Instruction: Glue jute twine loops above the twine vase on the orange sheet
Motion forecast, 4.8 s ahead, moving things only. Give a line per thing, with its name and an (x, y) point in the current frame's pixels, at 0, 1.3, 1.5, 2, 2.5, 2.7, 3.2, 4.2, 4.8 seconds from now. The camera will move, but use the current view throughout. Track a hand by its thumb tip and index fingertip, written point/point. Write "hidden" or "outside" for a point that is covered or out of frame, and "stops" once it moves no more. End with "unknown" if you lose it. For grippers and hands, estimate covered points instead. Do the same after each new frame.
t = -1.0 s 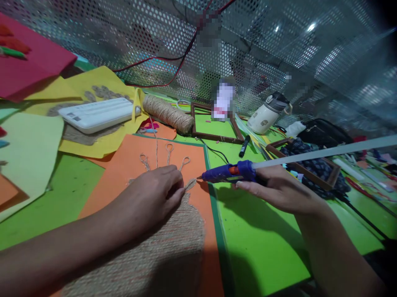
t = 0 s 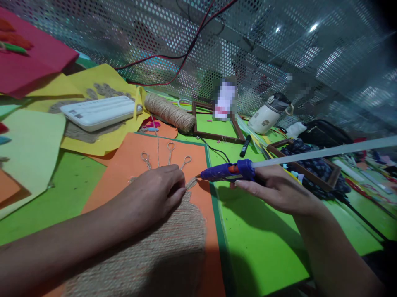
right hand: (234, 184)/(247, 195) (230, 184)/(234, 192) (231, 177)/(233, 187) (234, 178)/(235, 189) (231, 175)/(232, 187) (230, 176)/(232, 188) (234, 177)/(233, 187) (230, 179)/(232, 190) (231, 181)/(232, 189)

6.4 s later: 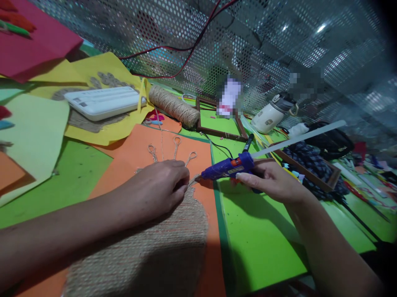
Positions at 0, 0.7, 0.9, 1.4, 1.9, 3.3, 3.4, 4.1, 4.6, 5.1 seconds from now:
blue hot glue gun: (231, 167) (230, 169) (230, 170) (229, 168) (229, 166) (231, 163) (235, 160) (228, 161) (233, 159) (228, 160)
right hand: (234, 177)/(234, 185) (233, 178)/(232, 185) (234, 177)/(234, 186) (233, 177)/(234, 185) (232, 176)/(236, 188) (234, 168)/(234, 179) (237, 165)/(237, 177) (231, 166)/(234, 180) (236, 161)/(236, 175) (233, 163)/(234, 177)

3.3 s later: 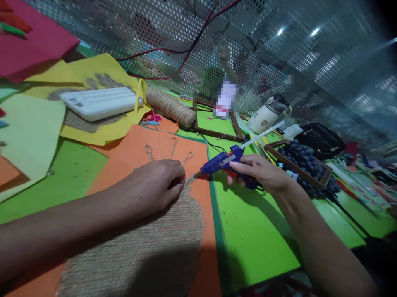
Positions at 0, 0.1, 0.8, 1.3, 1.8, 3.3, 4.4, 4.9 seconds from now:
blue hot glue gun: (226, 162) (230, 159) (223, 161) (228, 158) (224, 159) (226, 159) (226, 141) (226, 141)
right hand: (229, 166)/(230, 178) (232, 164)/(232, 176) (226, 165)/(230, 179) (231, 160)/(232, 174) (229, 162)/(229, 176) (235, 169)/(224, 156) (281, 172)/(278, 170) (270, 177)/(270, 163)

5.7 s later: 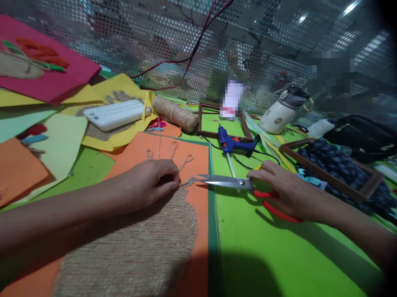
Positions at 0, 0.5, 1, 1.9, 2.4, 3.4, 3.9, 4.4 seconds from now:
scissors with red and yellow handles: (249, 185) (231, 177) (231, 177) (230, 177) (232, 178) (232, 180) (235, 180) (248, 193)
jute twine strand: (181, 186) (180, 185) (180, 186) (180, 186) (181, 187) (182, 188) (175, 180) (178, 191)
left hand: (178, 183)/(173, 188) (178, 183)/(173, 190) (177, 186)/(173, 192) (180, 184)/(175, 194) (179, 186)/(177, 194) (179, 185)/(176, 195) (170, 175)/(170, 181) (175, 188)/(171, 198)
right hand: (262, 192)/(247, 183) (246, 174)/(235, 175) (245, 175)/(234, 177) (240, 174)/(234, 176) (239, 175)/(236, 177) (240, 179)/(233, 179) (244, 177)/(235, 179) (263, 194)/(245, 191)

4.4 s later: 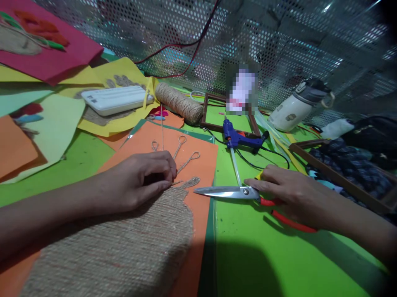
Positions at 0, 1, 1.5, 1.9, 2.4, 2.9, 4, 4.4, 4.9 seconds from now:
blue hot glue gun: (235, 138) (235, 138) (235, 138) (235, 138) (235, 138) (235, 138) (370, 80) (237, 176) (227, 180)
scissors with red and yellow handles: (251, 193) (244, 210) (260, 208) (294, 168) (289, 155) (282, 144) (271, 158) stops
jute twine strand: (174, 184) (175, 177) (173, 173) (172, 170) (171, 169) (173, 171) (172, 174) (171, 178) (171, 178)
left hand: (171, 181)/(166, 191) (170, 177)/(170, 181) (173, 170)/(169, 177) (171, 167)/(169, 174) (169, 167)/(168, 175) (167, 170)/(170, 178) (168, 173)/(169, 178) (166, 179)/(168, 186) (166, 178)/(167, 187)
right hand: (267, 196)/(247, 190) (264, 229)/(235, 195) (283, 234)/(255, 190) (286, 174)/(294, 152) (288, 158)/(286, 145) (280, 144)/(270, 138) (307, 120)/(290, 121) (235, 191)/(228, 182) (226, 191)/(224, 192)

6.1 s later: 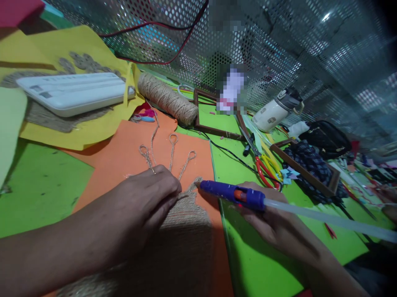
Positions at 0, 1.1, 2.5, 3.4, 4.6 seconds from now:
blue hot glue gun: (238, 196) (236, 202) (233, 209) (233, 210) (262, 159)
jute twine strand: (179, 196) (180, 196) (181, 196) (180, 195) (171, 168)
left hand: (179, 198)/(176, 205) (178, 196)/(176, 204) (177, 195)/(174, 205) (176, 194)/(175, 204) (172, 169)/(165, 180)
right hand: (237, 209)/(233, 206) (237, 210)/(235, 211) (241, 213)/(232, 214) (240, 216)/(237, 219) (255, 167)/(246, 186)

